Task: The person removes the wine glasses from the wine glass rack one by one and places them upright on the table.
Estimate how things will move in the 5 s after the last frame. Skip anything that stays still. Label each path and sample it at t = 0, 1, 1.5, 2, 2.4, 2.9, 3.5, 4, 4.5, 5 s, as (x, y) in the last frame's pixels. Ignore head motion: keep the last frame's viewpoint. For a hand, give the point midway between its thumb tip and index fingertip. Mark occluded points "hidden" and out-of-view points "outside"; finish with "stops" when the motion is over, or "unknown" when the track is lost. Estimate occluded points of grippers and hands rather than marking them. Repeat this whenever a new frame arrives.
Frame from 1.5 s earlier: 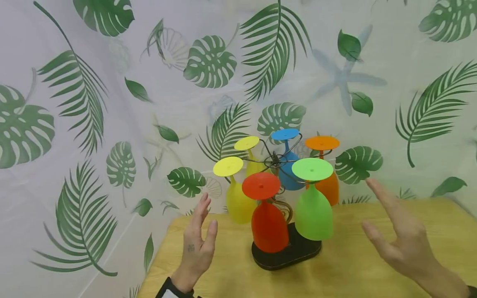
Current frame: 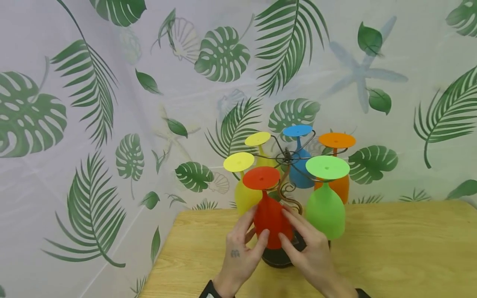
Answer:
red plastic wine glass: (271, 214) (285, 211) (282, 221) (279, 233) (281, 249) (282, 268) (280, 275) (289, 282) (288, 269) (286, 269)
left hand: (271, 209) (286, 205) (282, 215) (277, 225) (277, 238) (275, 248) (274, 253) (278, 251) (275, 241) (276, 241)
right hand: (284, 216) (297, 219) (295, 229) (296, 240) (301, 251) (300, 266) (291, 277) (297, 270) (292, 261) (289, 261)

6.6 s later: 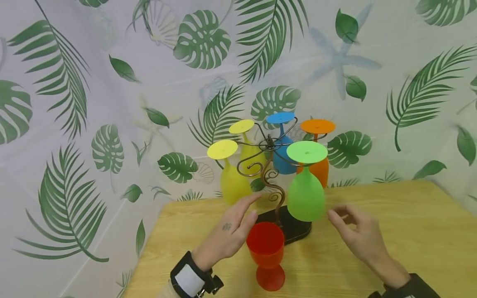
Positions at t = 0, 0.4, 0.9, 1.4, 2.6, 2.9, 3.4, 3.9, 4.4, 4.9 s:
green plastic wine glass: (306, 189) (308, 190) (311, 196) (300, 194) (316, 192) (317, 198) (311, 215) (315, 236) (315, 246) (315, 251)
left hand: (267, 199) (291, 190) (301, 195) (292, 193) (309, 188) (308, 199) (306, 213) (308, 229) (307, 226) (303, 219)
right hand: (326, 208) (314, 185) (316, 192) (305, 189) (322, 185) (323, 193) (317, 208) (329, 217) (321, 236) (322, 240)

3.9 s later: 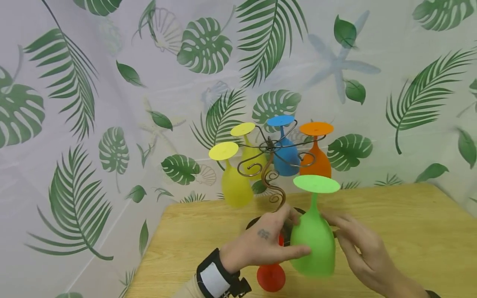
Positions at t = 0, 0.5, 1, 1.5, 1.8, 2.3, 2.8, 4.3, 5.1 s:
green plastic wine glass: (313, 235) (313, 245) (312, 250) (312, 236) (308, 242) (305, 251) stops
left hand: (306, 228) (305, 226) (302, 219) (299, 213) (295, 218) (295, 226) (296, 229) (304, 225) (304, 223)
right hand: (327, 217) (319, 235) (321, 239) (315, 232) (310, 235) (308, 240) (308, 238) (324, 166) (316, 166)

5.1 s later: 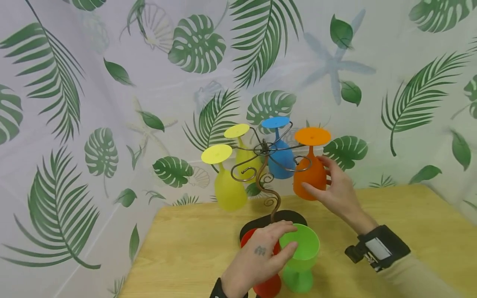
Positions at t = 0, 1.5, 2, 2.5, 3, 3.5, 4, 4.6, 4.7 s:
orange plastic wine glass: (310, 171) (309, 164) (320, 171) (328, 181) (333, 202) (327, 213) (326, 221) (331, 229) (331, 229)
left hand: (300, 228) (299, 229) (302, 230) (302, 231) (308, 222) (319, 210) (322, 213) stops
right hand: (312, 169) (311, 161) (321, 167) (329, 177) (335, 195) (329, 206) (338, 210) (334, 232) (333, 234)

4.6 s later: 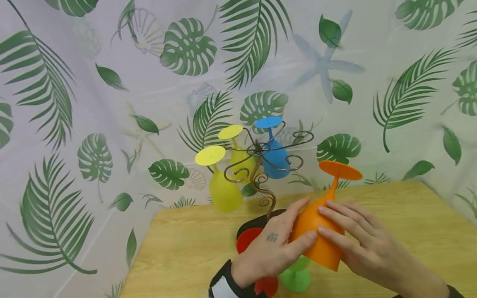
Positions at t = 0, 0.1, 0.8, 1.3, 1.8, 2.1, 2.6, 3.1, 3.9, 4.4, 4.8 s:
orange plastic wine glass: (323, 225) (322, 225) (330, 229) (333, 233) (333, 243) (332, 247) (331, 249) (330, 250) (326, 250) stops
left hand: (316, 208) (315, 207) (317, 213) (326, 217) (323, 230) (319, 233) unknown
right hand: (325, 228) (325, 230) (337, 222) (336, 223) (337, 230) (336, 233) (333, 233) (330, 218) (312, 215) (311, 219) (312, 220)

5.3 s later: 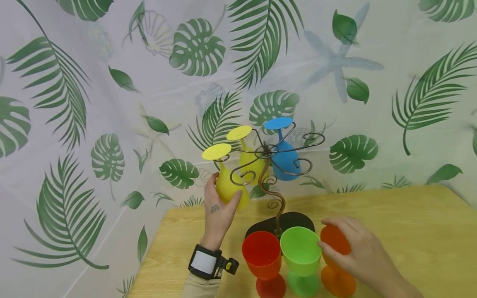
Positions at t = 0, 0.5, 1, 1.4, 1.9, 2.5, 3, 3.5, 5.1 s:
yellow plastic wine glass: (230, 183) (238, 182) (240, 186) (237, 190) (233, 199) (231, 208) (245, 223) (253, 234) (270, 269)
left hand: (238, 179) (246, 179) (248, 183) (246, 186) (242, 193) (239, 202) (249, 216) (255, 226) (262, 250)
right hand: (322, 226) (321, 227) (321, 228) (321, 226) (322, 227) (321, 227) (322, 226) (308, 234) (281, 286)

